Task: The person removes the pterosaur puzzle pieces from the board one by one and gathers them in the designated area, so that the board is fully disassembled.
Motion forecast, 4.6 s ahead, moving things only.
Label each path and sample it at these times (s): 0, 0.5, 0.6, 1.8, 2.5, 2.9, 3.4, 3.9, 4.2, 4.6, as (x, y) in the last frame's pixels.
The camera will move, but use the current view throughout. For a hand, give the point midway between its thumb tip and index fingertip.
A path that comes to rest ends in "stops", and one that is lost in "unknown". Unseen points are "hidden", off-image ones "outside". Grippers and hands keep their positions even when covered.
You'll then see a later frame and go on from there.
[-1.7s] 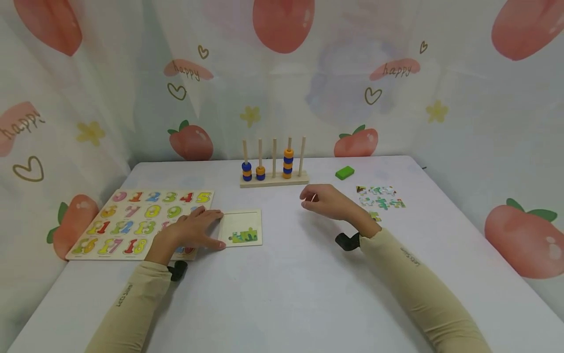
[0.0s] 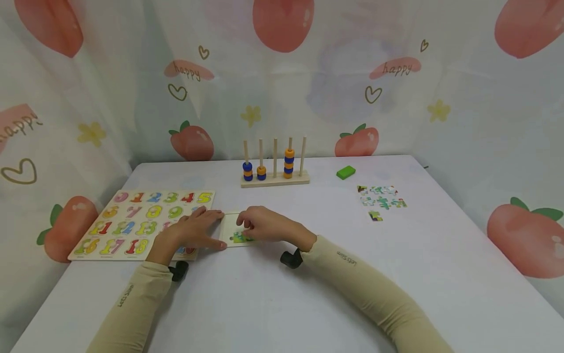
green and blue puzzle edge piece: (238, 237) (238, 237) (238, 237) (239, 237) (249, 230) (258, 227) (271, 222) (286, 219) (295, 218) (304, 216)
right hand: (251, 229) (252, 235) (252, 236) (251, 233) (263, 225) (273, 221) (284, 217) (299, 214) (308, 213) (317, 212)

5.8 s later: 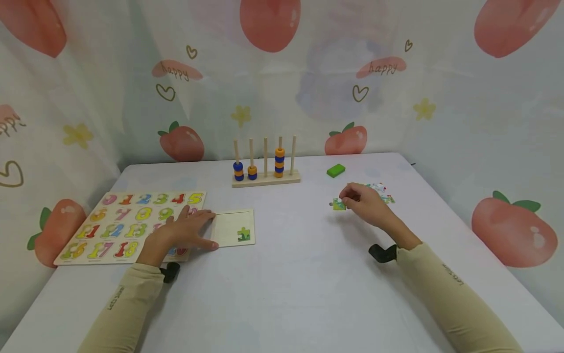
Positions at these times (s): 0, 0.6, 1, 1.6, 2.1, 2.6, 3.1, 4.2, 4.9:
green and blue puzzle edge piece: (338, 205) (364, 202) (377, 201) (380, 211) (379, 212) (378, 212) (377, 212) hidden (378, 211)
right hand: (351, 200) (376, 196) (391, 197) (393, 206) (392, 207) (392, 207) (391, 207) (349, 197) (318, 201)

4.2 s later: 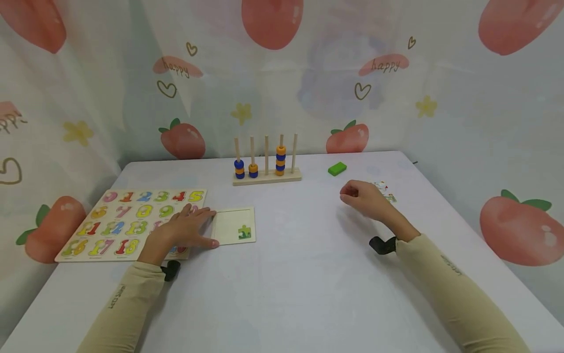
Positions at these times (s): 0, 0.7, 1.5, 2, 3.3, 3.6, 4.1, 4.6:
right hand: (350, 196) (320, 200) (286, 211) (270, 219) (254, 231) (253, 227) (254, 223) (263, 217)

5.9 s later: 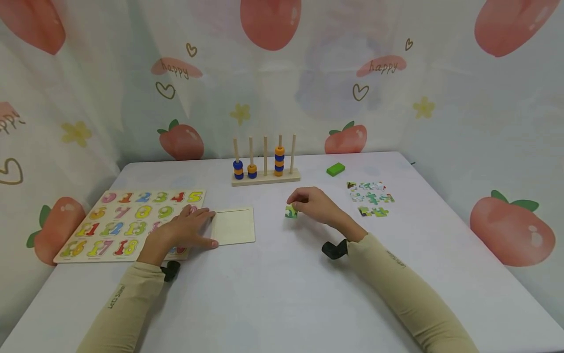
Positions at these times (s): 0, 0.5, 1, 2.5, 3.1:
green puzzle corner piece: (291, 211) (306, 206) (325, 203) (384, 200) (397, 208)
right hand: (300, 204) (315, 199) (332, 196) (391, 192) (403, 201)

